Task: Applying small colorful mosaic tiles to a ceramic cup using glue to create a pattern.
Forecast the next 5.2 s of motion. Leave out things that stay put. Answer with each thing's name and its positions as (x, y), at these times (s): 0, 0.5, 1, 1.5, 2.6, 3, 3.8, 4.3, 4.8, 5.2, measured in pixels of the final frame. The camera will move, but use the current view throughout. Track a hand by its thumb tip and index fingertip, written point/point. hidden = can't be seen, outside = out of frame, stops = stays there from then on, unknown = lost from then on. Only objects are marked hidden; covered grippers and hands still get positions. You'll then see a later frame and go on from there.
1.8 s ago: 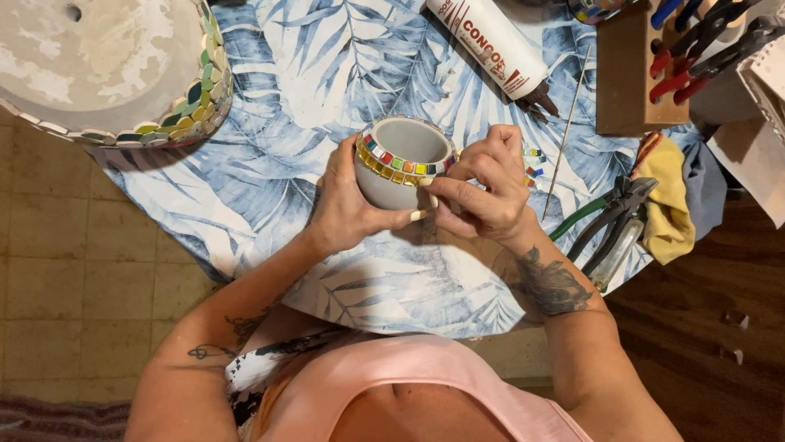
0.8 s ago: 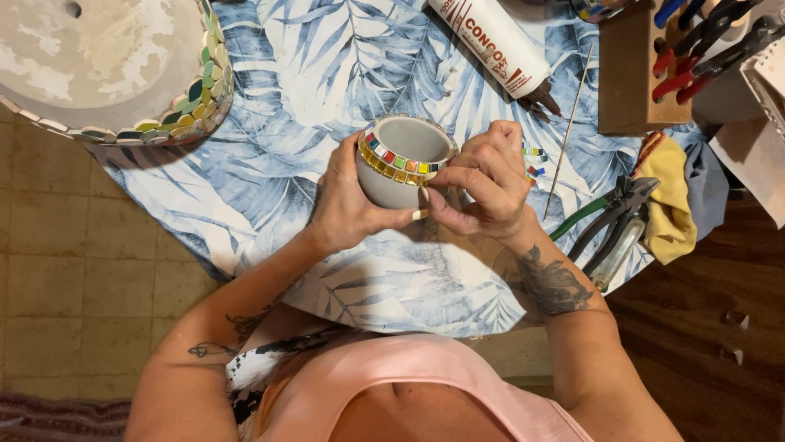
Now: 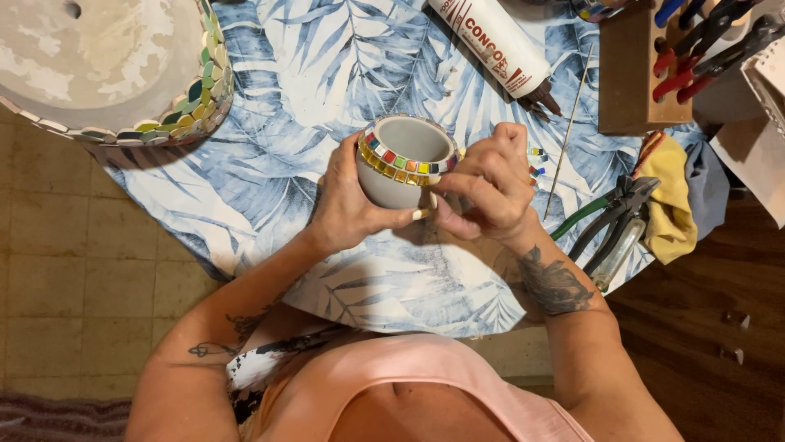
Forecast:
small gold mosaic tile: hidden hidden hidden hidden hidden hidden hidden (467, 166) (424, 173) (423, 173)
left hand: (416, 221)/(367, 134) (419, 222)/(368, 133) (420, 221)/(369, 133) (415, 219)/(367, 134) (410, 207)/(385, 129) (408, 208)/(382, 131) (409, 211)/(382, 137) (415, 212)/(382, 132) (410, 210)/(374, 129) (408, 211)/(373, 128)
right hand: (431, 195)/(435, 185) (440, 190)/(437, 193) (440, 190)/(438, 191) (457, 178)/(471, 153) (465, 173)/(474, 168) (448, 175)/(452, 171) (458, 180)/(477, 152) (467, 172)/(476, 164) (425, 177)/(433, 164) (429, 178)/(437, 166)

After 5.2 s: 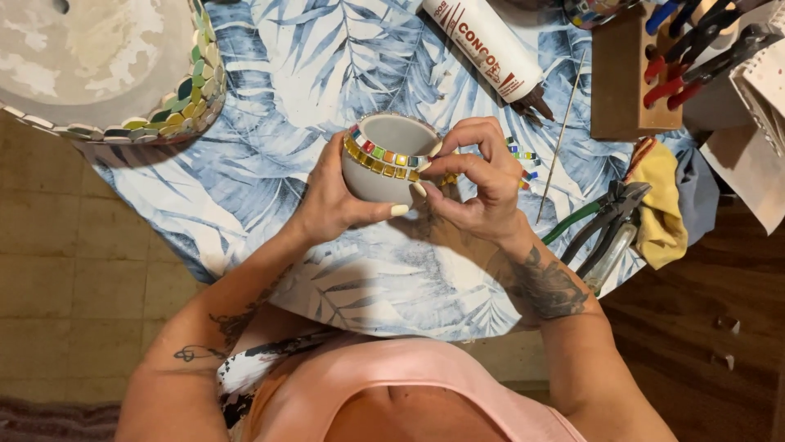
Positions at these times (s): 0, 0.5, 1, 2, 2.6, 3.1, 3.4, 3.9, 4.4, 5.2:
right hand: (419, 181)/(427, 169) (418, 178)/(427, 171) (418, 177)/(426, 171) (418, 177)/(426, 171) (427, 189)/(425, 187) (429, 187)/(427, 188) (428, 185)/(426, 186) (424, 190)/(425, 186) (429, 185)/(428, 187) (421, 185)/(429, 173)

